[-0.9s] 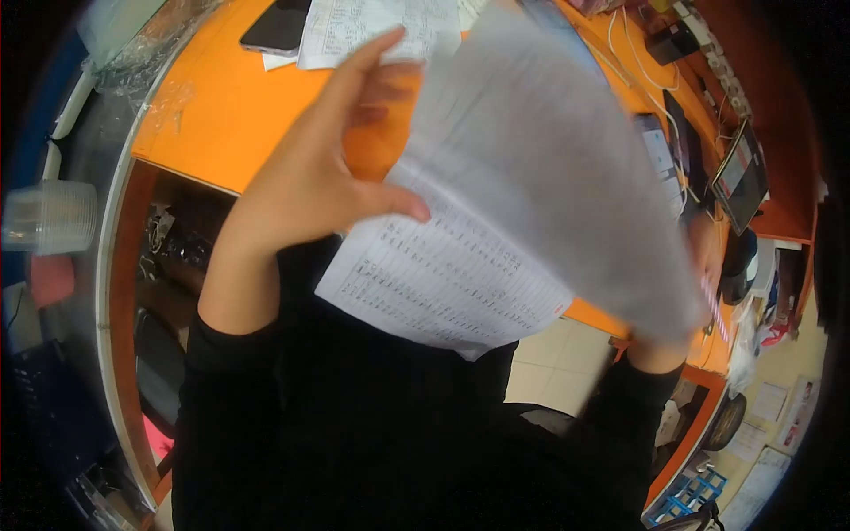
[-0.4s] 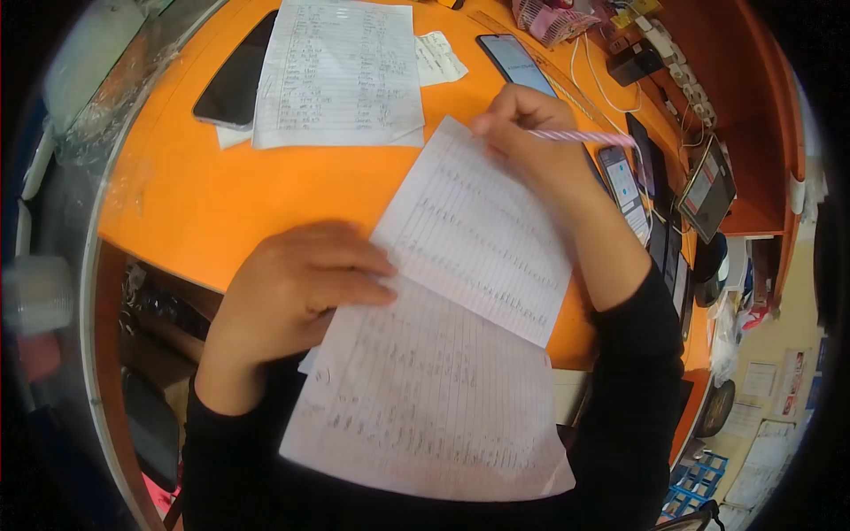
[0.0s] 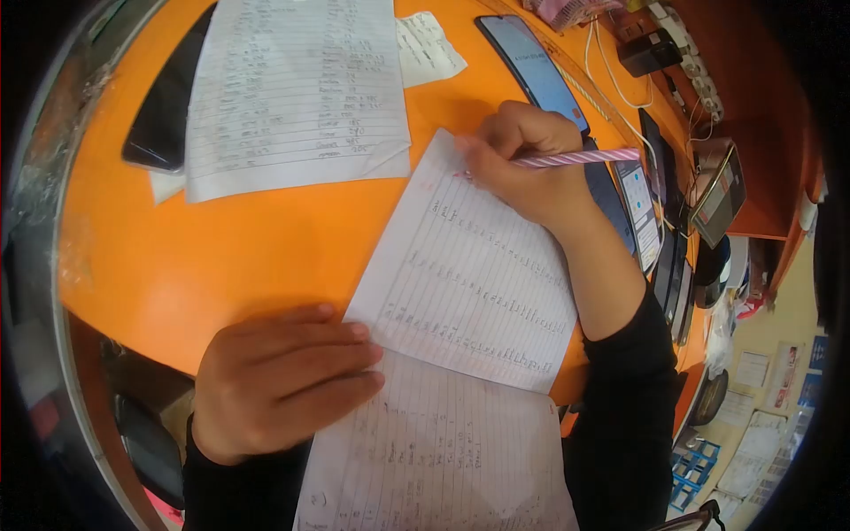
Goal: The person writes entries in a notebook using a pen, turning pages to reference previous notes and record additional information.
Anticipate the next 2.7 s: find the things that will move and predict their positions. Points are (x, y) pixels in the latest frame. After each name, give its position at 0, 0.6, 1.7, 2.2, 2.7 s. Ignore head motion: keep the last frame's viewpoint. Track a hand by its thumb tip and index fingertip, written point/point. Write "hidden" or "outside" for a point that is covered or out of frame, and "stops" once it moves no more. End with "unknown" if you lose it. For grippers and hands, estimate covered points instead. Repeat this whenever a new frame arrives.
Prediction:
lined notebook: (454, 365) (467, 350) (449, 354) (469, 328) (461, 315)
pink and white striped pen: (555, 161) (562, 144) (555, 150) stops
left hand: (365, 380)/(366, 376) (372, 338)/(364, 328) (410, 381)/(372, 361) (387, 333)/(394, 272) (380, 334)/(391, 271)

